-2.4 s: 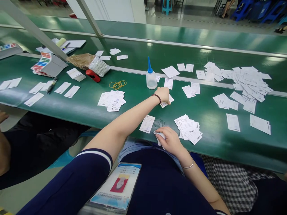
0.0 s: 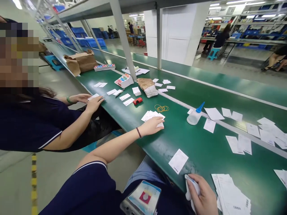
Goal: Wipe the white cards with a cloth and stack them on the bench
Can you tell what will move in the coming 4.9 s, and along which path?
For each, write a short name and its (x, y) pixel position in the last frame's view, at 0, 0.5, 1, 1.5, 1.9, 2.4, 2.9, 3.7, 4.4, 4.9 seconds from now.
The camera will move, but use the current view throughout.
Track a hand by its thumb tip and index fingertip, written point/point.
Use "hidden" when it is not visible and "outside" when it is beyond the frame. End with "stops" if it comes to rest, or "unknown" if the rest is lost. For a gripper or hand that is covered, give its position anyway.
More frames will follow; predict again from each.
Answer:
white cloth glove: (192, 190) (195, 191) (194, 192) (196, 193) (205, 190) (203, 202) (196, 196) (195, 193) (208, 185) (210, 178)
white printed card: (178, 161) (178, 161) (175, 169) (183, 154) (196, 174) (198, 168) (197, 172) (194, 167) (205, 155) (208, 150)
left hand: (164, 129)/(166, 124) (170, 180)/(187, 153) (172, 183)/(183, 161) (176, 148)/(182, 154) (189, 175)/(198, 177) (189, 184)/(190, 160) (189, 176)/(189, 173) (190, 176)/(185, 171) (204, 165)/(198, 160) (208, 159)/(202, 155)
right hand: (191, 185)/(189, 180) (192, 182)/(190, 178) (191, 184)/(190, 179) (194, 185)/(192, 181) (204, 182)/(204, 177) (204, 183)/(198, 182) (191, 179)/(192, 175) (191, 176)/(191, 177) (211, 164)/(205, 167) (215, 158)/(209, 162)

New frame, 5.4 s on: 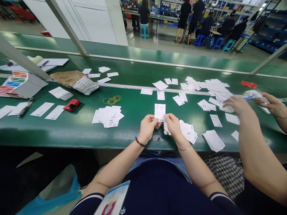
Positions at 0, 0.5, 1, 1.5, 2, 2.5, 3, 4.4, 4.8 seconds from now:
white cloth glove: (166, 128) (168, 125) (172, 130) (163, 132) (158, 132) (157, 129) (158, 135) (154, 137) (161, 128)
white printed card: (160, 112) (156, 112) (156, 127) (156, 129) stops
left hand: (160, 118)/(156, 118) (158, 118)/(153, 118) (147, 127)/(145, 121) (154, 125)/(160, 123) (154, 126)/(160, 124) (154, 127)/(160, 124) (154, 127)/(160, 124) (154, 126)/(159, 124) (150, 132)/(159, 124)
right hand: (167, 113)/(165, 118) (168, 112)/(165, 116) (168, 124)/(168, 122) (161, 132)/(160, 131) (156, 130)/(154, 131) (157, 130)/(156, 131) (158, 132)/(156, 134) (155, 134)/(153, 135) (159, 128)/(158, 128)

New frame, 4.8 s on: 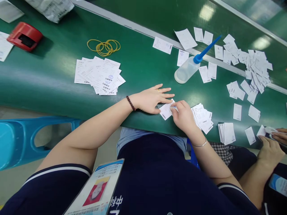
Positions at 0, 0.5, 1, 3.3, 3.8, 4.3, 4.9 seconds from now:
white cloth glove: (174, 109) (163, 118) (180, 131) hidden (185, 130) (188, 133) (194, 123)
white printed card: (167, 110) (169, 107) (168, 109) hidden hidden (160, 107) (177, 115)
left hand: (160, 111)/(173, 104) (162, 106)/(172, 104) (163, 122)/(179, 95) unknown
right hand: (172, 109)/(170, 108) (167, 116)/(164, 117) (179, 128)/(178, 127) (163, 130)/(164, 128) (186, 125)/(184, 122) (187, 129)/(183, 124) (191, 118)/(188, 115)

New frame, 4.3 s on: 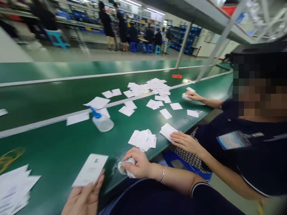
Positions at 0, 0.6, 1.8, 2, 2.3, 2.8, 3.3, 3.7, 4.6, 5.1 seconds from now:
white cloth glove: (127, 167) (119, 158) (115, 181) stops
white printed card: (91, 170) (107, 163) outside outside outside (136, 138) (140, 139) stops
left hand: (92, 178)/(94, 172) (105, 176)/(106, 164) outside outside outside (139, 148)/(136, 129) (114, 141)/(115, 136) (114, 143)/(116, 139) (114, 143)/(116, 139) (110, 128)/(88, 115)
right hand: (120, 167)/(120, 164) (113, 157)/(111, 156) (109, 179)/(108, 178) (109, 179)/(107, 179) (109, 180)/(107, 180) (107, 181)/(107, 181) (107, 182)/(109, 181) (108, 181)/(109, 180) (105, 183)/(108, 179) (106, 184)/(108, 180)

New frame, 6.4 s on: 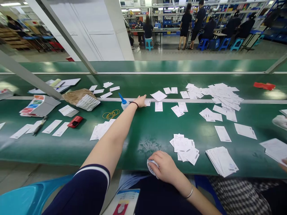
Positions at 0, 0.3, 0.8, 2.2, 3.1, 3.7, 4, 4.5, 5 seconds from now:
white cloth glove: (153, 168) (153, 168) (156, 164) (146, 172) (158, 160) (149, 154) (153, 149) (156, 166) (162, 161)
white printed card: (146, 103) (148, 98) (147, 121) (141, 150) (137, 150) (125, 143) (123, 147) (143, 153) (144, 150)
left hand: (146, 106)/(146, 96) (147, 101)/(147, 96) (144, 122)/(144, 126) (128, 137)/(151, 139) (126, 139)/(145, 139) (138, 144)/(135, 137) (140, 148)/(131, 137) (151, 159)/(155, 154) (156, 160)/(155, 153)
right hand: (150, 163)/(149, 163) (150, 164)/(149, 164) (156, 158)/(154, 156) (146, 164)/(141, 163) (156, 151)/(156, 149) (155, 157)/(158, 150) (160, 148)/(162, 144) (164, 156)/(163, 141) (171, 156)/(169, 142)

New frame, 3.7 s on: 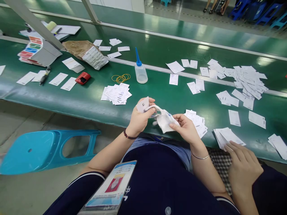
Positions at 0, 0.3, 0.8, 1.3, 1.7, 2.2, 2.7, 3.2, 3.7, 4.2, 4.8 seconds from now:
white cloth glove: (164, 120) (170, 116) (172, 130) (179, 127) (184, 126) (189, 131) (199, 143) (193, 139) (164, 99) (170, 102) (167, 103)
squeeze bottle with blue nozzle: (141, 73) (141, 73) (141, 73) (141, 73) (141, 73) (141, 73) (141, 73) (141, 73) (141, 73) (146, 86) (142, 88)
white printed card: (143, 105) (142, 108) (162, 116) (164, 113) (165, 114) (186, 117) (191, 126) (159, 103) (139, 72) (144, 85) (145, 89)
left hand: (156, 108)/(153, 102) (158, 113)/(150, 100) (171, 123)/(171, 121) (175, 124)/(173, 119) (186, 121)/(175, 112) (201, 128)/(190, 114) (207, 137)/(200, 121) (163, 92)/(164, 96) (145, 77)/(135, 69) (146, 93)/(147, 82) (141, 87)/(148, 85)
right hand: (170, 124)/(171, 119) (176, 117)/(177, 114) (182, 123)/(180, 111) (190, 124)/(187, 113) (184, 145)/(184, 144) (192, 129)/(197, 111) (196, 136)/(195, 128) (196, 123)/(197, 128) (164, 91)/(167, 87) (172, 93)/(172, 93) (171, 95)/(169, 95)

